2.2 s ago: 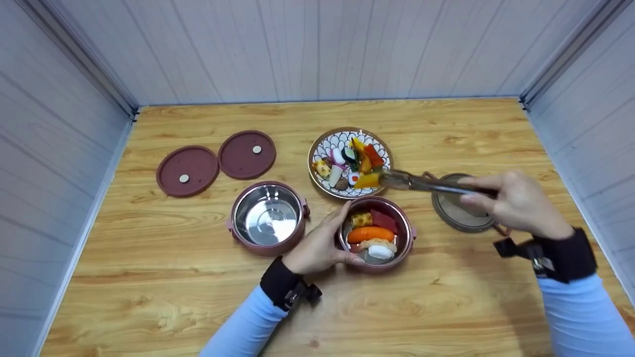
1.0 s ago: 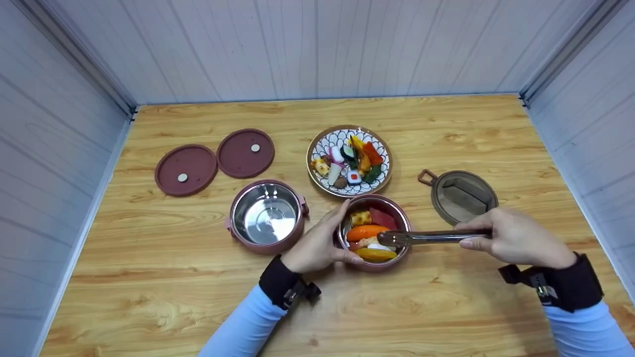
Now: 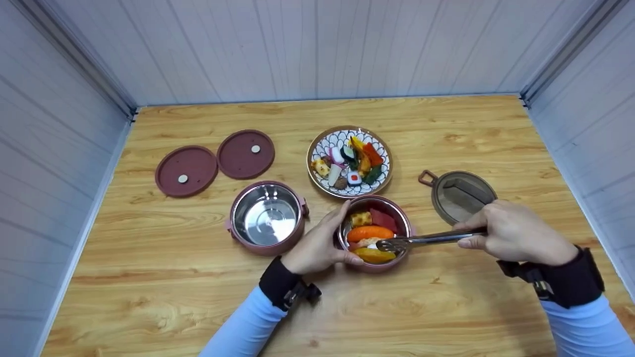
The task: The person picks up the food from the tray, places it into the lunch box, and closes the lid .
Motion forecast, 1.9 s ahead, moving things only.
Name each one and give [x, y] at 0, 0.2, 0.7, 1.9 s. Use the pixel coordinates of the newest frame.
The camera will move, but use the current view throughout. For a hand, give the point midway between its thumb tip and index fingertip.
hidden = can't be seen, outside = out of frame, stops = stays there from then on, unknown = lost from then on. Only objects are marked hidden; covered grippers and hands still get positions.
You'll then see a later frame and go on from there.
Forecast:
metal tongs: [433, 239] [433, 239] [418, 195] [372, 141]
right hand: [452, 237] [451, 236] [432, 198] [385, 136]

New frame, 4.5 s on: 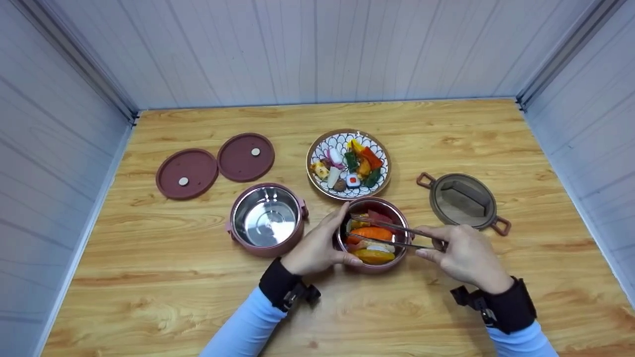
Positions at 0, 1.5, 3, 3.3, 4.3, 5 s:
metal tongs: [399, 236] [411, 192] [371, 172] [371, 170] [368, 156] [422, 170]
pale white food slice: [333, 177] [333, 177] [334, 173] [332, 172] [334, 173] [370, 189]
right hand: [412, 241] [423, 197] [382, 175] [382, 170] [388, 145] [439, 163]

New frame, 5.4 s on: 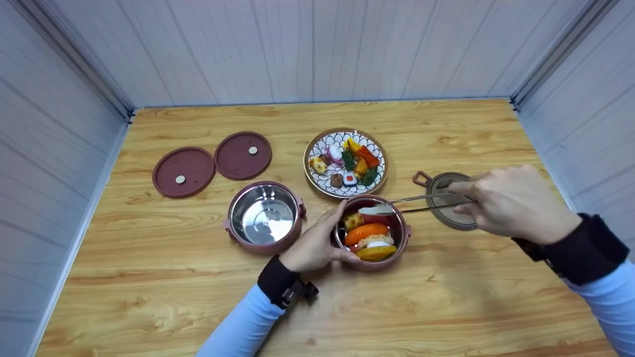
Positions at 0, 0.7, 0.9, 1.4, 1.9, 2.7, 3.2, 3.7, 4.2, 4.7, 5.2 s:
metal tongs: [425, 203] [425, 228] [424, 228] [428, 224] [429, 210] [410, 175] [399, 179] [396, 178] [402, 172] [408, 170] [411, 168]
pale white food slice: [375, 210] [385, 223] stops
pink steel-lined lunch box bowl: [265, 216] [265, 216] [265, 216] [265, 216] [265, 216] [265, 216] [265, 216] [265, 216] [265, 216] [265, 217] [278, 213]
browned chicken wing: [360, 166] [360, 166] [360, 166] [360, 166] [360, 166] [360, 166] [360, 166] [360, 166] [362, 153] [360, 154] [356, 153]
right hand: [449, 200] [446, 238] [450, 241] [454, 237] [446, 214] [426, 183] [408, 183] [408, 182] [412, 178] [417, 177] [420, 176]

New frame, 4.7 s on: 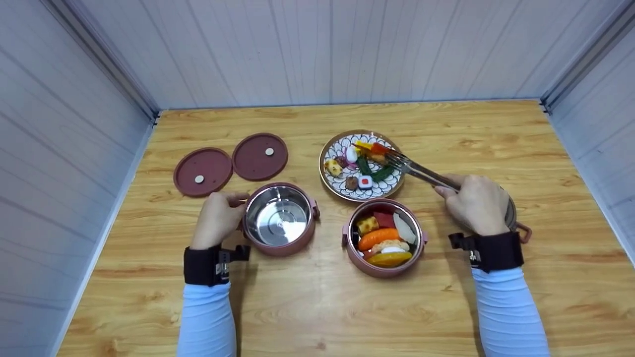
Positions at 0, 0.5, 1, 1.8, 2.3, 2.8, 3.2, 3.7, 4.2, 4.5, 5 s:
metal tongs: [426, 175] [429, 172] [406, 187] [358, 205] [353, 195] [412, 157] [427, 167] [399, 186] [395, 190] stops
pink steel-lined lunch box bowl: [279, 218] [292, 215] [298, 215] [303, 216] stops
browned chicken wing: [376, 157] [372, 156] [340, 173] [304, 221] [312, 227] stops
left hand: [247, 199] [258, 199] [266, 198] [270, 197] stops
right hand: [435, 181] [438, 181] [420, 194] [371, 206] [368, 196] [417, 166] [435, 178] [414, 192] [405, 195] stops

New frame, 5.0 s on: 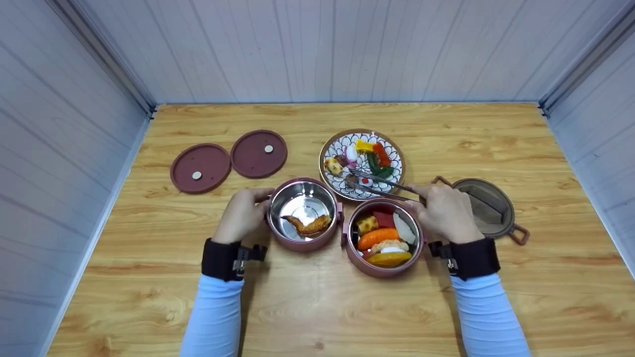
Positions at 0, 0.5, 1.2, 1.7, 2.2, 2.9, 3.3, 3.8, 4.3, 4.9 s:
metal tongs: [392, 189] [399, 187] [383, 181] [382, 177] [370, 182] [325, 217] [335, 200] [410, 156] [417, 168] [412, 172]
brown meatball: [351, 181] [342, 180] [342, 180] [346, 178] [325, 182] [291, 227] stops
right hand: [405, 193] [412, 190] [397, 185] [395, 177] [385, 182] [341, 211] [352, 195] [420, 164] [428, 177] [423, 180]

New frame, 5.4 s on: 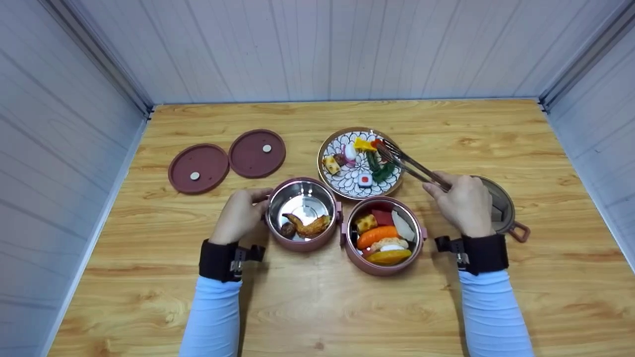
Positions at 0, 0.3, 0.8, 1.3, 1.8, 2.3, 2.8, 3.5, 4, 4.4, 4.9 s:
metal tongs: [414, 168] [410, 167] [356, 200] [341, 213] [339, 208] [401, 168] [401, 174] [402, 174] [399, 169] [367, 190] [338, 216]
red-orange food strip: [382, 149] [375, 145] [314, 186] [308, 199] stops
dark green vegetable strip: [373, 161] [373, 161] [373, 161] [373, 161] [373, 161] [373, 161] [373, 161] [373, 159] [362, 150] [327, 171] [307, 206]
right hand: [424, 177] [422, 176] [372, 207] [353, 218] [356, 214] [414, 180] [411, 183] [414, 182] [412, 181] [384, 199] [355, 222]

